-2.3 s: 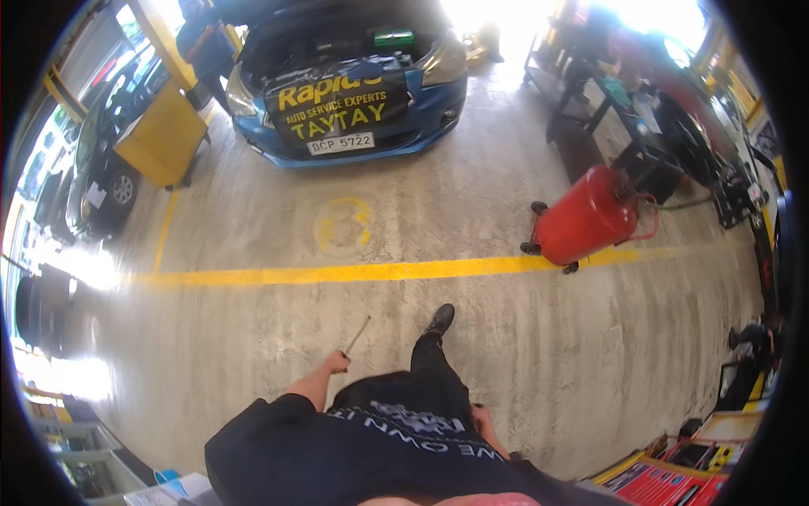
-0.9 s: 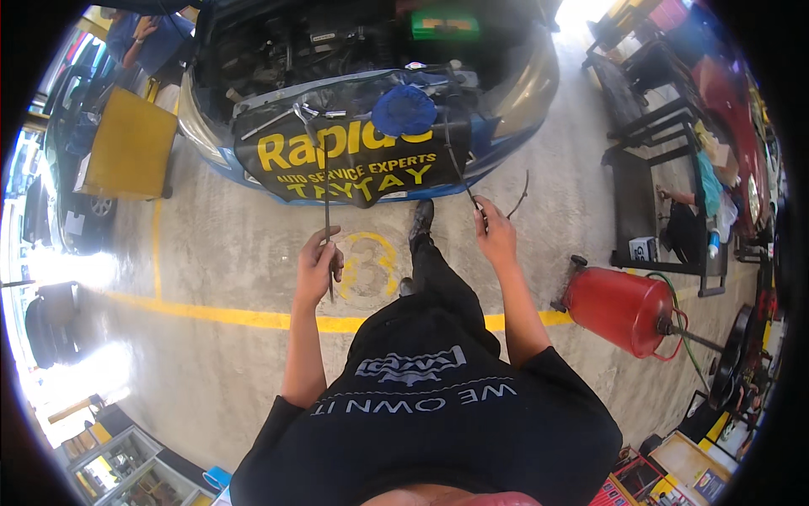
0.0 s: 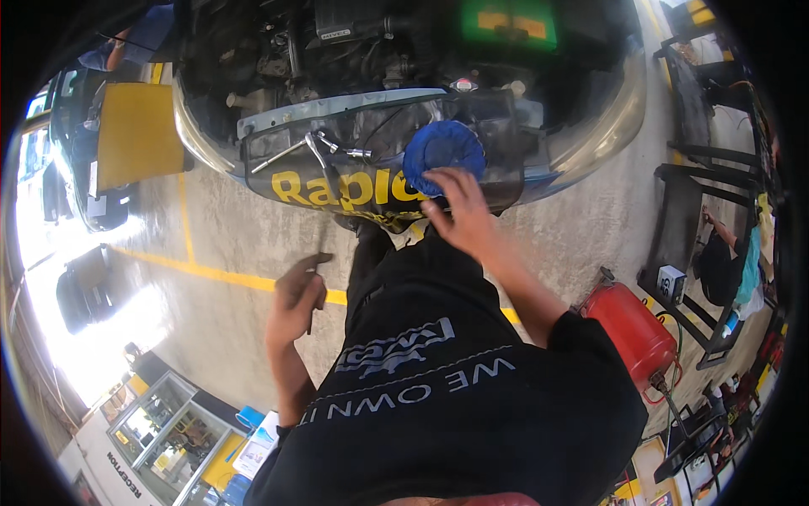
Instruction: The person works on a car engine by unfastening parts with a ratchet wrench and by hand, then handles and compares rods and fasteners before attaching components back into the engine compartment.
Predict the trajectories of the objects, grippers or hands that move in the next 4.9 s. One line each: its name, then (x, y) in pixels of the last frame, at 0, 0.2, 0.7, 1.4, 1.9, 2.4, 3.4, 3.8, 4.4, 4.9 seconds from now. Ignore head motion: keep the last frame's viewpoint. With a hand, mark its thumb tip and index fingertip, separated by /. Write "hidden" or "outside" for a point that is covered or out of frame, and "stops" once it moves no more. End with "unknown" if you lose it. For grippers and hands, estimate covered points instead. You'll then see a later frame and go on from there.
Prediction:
long black cable tie: (316, 268) (344, 264) (314, 182) (268, 163) (265, 164) (281, 137) (247, 136) (262, 140) (269, 133) (253, 133)
left hand: (318, 279)/(326, 259) (343, 282)/(357, 267) (305, 191)/(313, 176) (275, 181)/(281, 170) (262, 172)/(264, 147) (272, 145)/(261, 98) (240, 148)/(245, 138) (244, 150)/(239, 138) (252, 144)/(247, 128) (250, 149)/(249, 139)
right hand: (428, 207)/(431, 179) (358, 261)/(350, 232) (323, 189)/(325, 205) (277, 170)/(286, 192) (273, 168)/(279, 185) (298, 132)/(313, 140) (263, 147)/(270, 157) (277, 144)/(279, 149) (278, 135)/(284, 149) (255, 153)/(269, 164)

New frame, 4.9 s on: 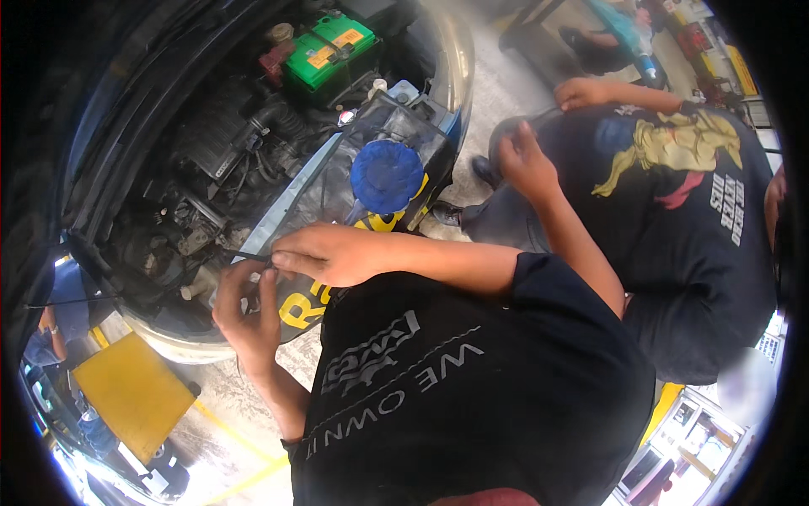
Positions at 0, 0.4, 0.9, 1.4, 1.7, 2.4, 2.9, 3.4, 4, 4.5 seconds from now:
long black cable tie: (257, 257) (270, 252) (330, 266) (360, 277) (343, 284) (371, 329) (367, 315) (386, 294) (362, 289) (365, 303)
left hand: (265, 272)/(257, 265) (281, 281)/(273, 269) (316, 287)/(314, 274) (309, 293)/(304, 287) (253, 289)/(249, 281) (319, 160)/(325, 149) (367, 110)/(370, 104) (418, 70)/(410, 69) (355, 102)/(354, 103) (271, 133)/(264, 133)
right hand: (277, 265)/(290, 272) (292, 253)/(304, 261) (345, 247)/(358, 244) (400, 273)/(400, 282) (399, 278)/(398, 290) (430, 316)/(427, 324) (412, 297)/(415, 306) (413, 291)/(412, 299) (414, 276)/(413, 285) (417, 292)/(414, 297)

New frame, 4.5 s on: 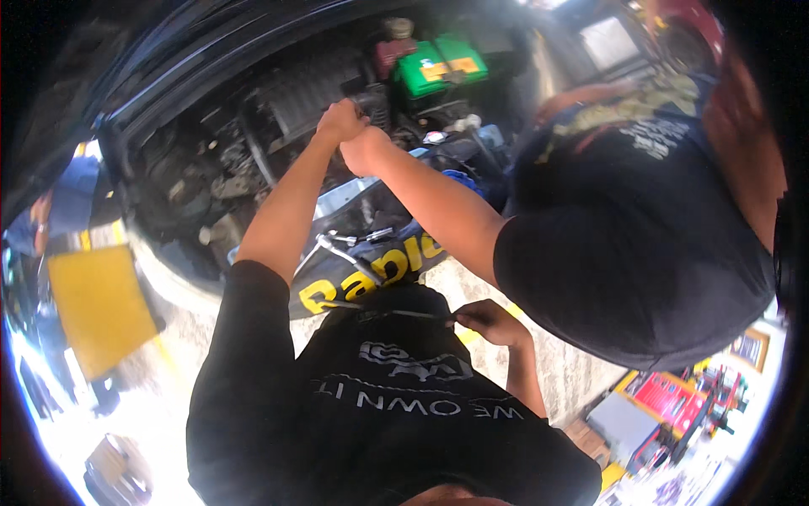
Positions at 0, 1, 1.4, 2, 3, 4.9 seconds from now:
long black cable tie: (404, 314) (370, 324) (367, 347) (358, 334) (356, 335) (385, 300)
left hand: (370, 118)/(361, 114) (261, 229)/(266, 228) (277, 151)/(275, 159) (280, 149)/(276, 156) (273, 230)/(283, 226) (377, 153)/(386, 147)
right hand: (456, 322)/(449, 325) (430, 319)/(424, 323) (410, 370)/(403, 372) (397, 358)/(391, 357) (365, 345)/(358, 344) (422, 331)/(415, 326)

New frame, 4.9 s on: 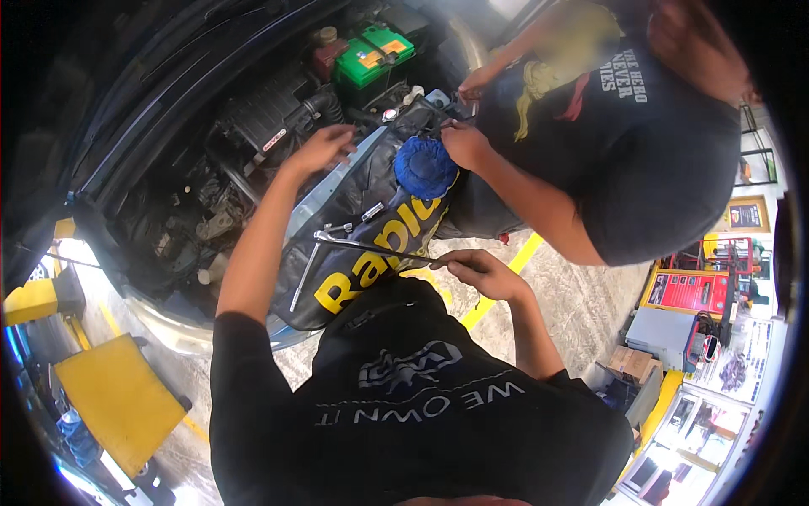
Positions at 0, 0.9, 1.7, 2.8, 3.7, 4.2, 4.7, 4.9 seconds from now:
long black cable tie: (404, 256) (403, 286) (409, 284) (354, 232) (358, 156) (354, 317) (360, 375) (353, 331)
black cable tie: hidden hidden hidden (213, 238) (201, 361) (197, 299) (243, 308) (258, 275)
left hand: (350, 134)/(355, 130) (405, 123)/(396, 110) (419, 112)/(418, 109) (211, 244)/(220, 230) (195, 361)/(198, 337) (173, 306)/(191, 277) (253, 307)/(280, 322) (269, 287)/(287, 272)
right hand: (450, 269)/(441, 271) (437, 290)/(425, 286) (441, 288)/(427, 285) (422, 272)/(408, 260) (357, 155)/(353, 152) (376, 321)/(354, 310) (357, 385)/(324, 375) (354, 346)/(352, 368)

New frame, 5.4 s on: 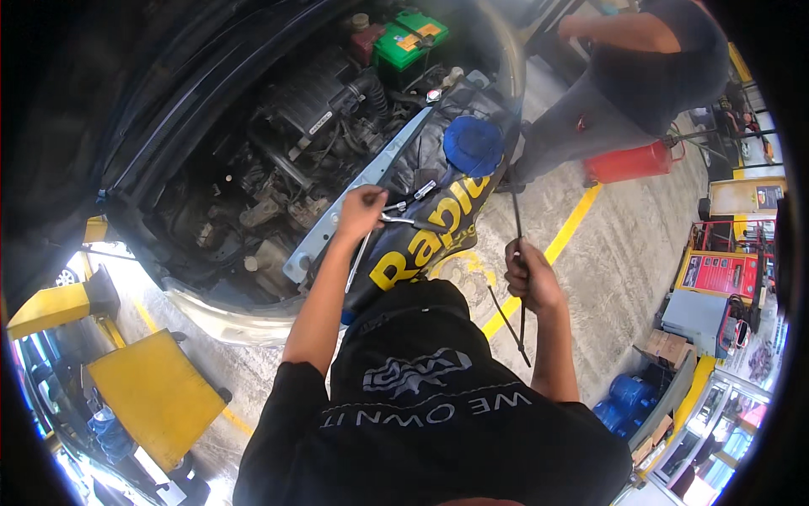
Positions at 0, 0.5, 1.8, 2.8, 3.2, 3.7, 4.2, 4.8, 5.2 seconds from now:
long black cable tie: (520, 240) (536, 268) (387, 246) (377, 253) (376, 242) (377, 243) (377, 243) (387, 242) (458, 229)
black cable tie: (377, 202) (435, 149) hidden hidden hidden hidden hidden hidden hidden
left hand: (385, 194)/(385, 195) (442, 154)/(432, 152) (335, 233)/(342, 247) (313, 211)/(320, 233) (314, 202)/(325, 204) (311, 210)/(318, 210) (312, 212)/(316, 209) (321, 206)/(324, 207) (384, 163)/(391, 159)
right hand: (525, 239)/(513, 258) (540, 275)/(527, 290) (412, 249)/(402, 263) (389, 258)/(384, 273) (395, 248)/(390, 263) (400, 250)/(397, 266) (402, 249)/(400, 266) (407, 250)/(404, 264) (476, 244)/(468, 259)

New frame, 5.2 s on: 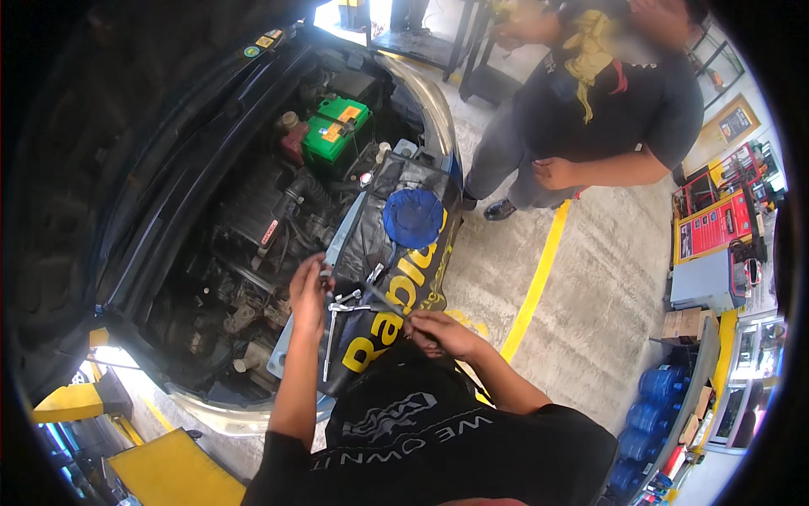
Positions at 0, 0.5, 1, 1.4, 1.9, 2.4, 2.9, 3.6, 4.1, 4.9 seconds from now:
long black cable tie: (394, 309) (468, 302) (472, 296) (427, 299) (343, 427) (278, 439) (272, 412) (237, 458) (229, 467) (230, 462)
black cable tie: hidden hidden (411, 132) (347, 298) (288, 424) (245, 432) (272, 435) (257, 462) (239, 483) (242, 479)
left hand: (316, 264)/(323, 257) (401, 135)/(411, 141) (420, 125)/(409, 139) (302, 314)/(321, 335) (245, 432)/(262, 450) (220, 430)/(230, 448) (259, 442)/(278, 450) (254, 467)/(259, 450) (246, 484)/(237, 475) (240, 486)/(234, 471)
right hand: (415, 318)/(411, 334) (478, 310)/(469, 322) (479, 307)/(470, 311) (427, 294)/(404, 306) (304, 405)/(293, 408) (278, 443)/(282, 457) (274, 414)/(287, 431) (246, 468)/(259, 479) (238, 486)/(251, 489) (239, 468)/(252, 483)

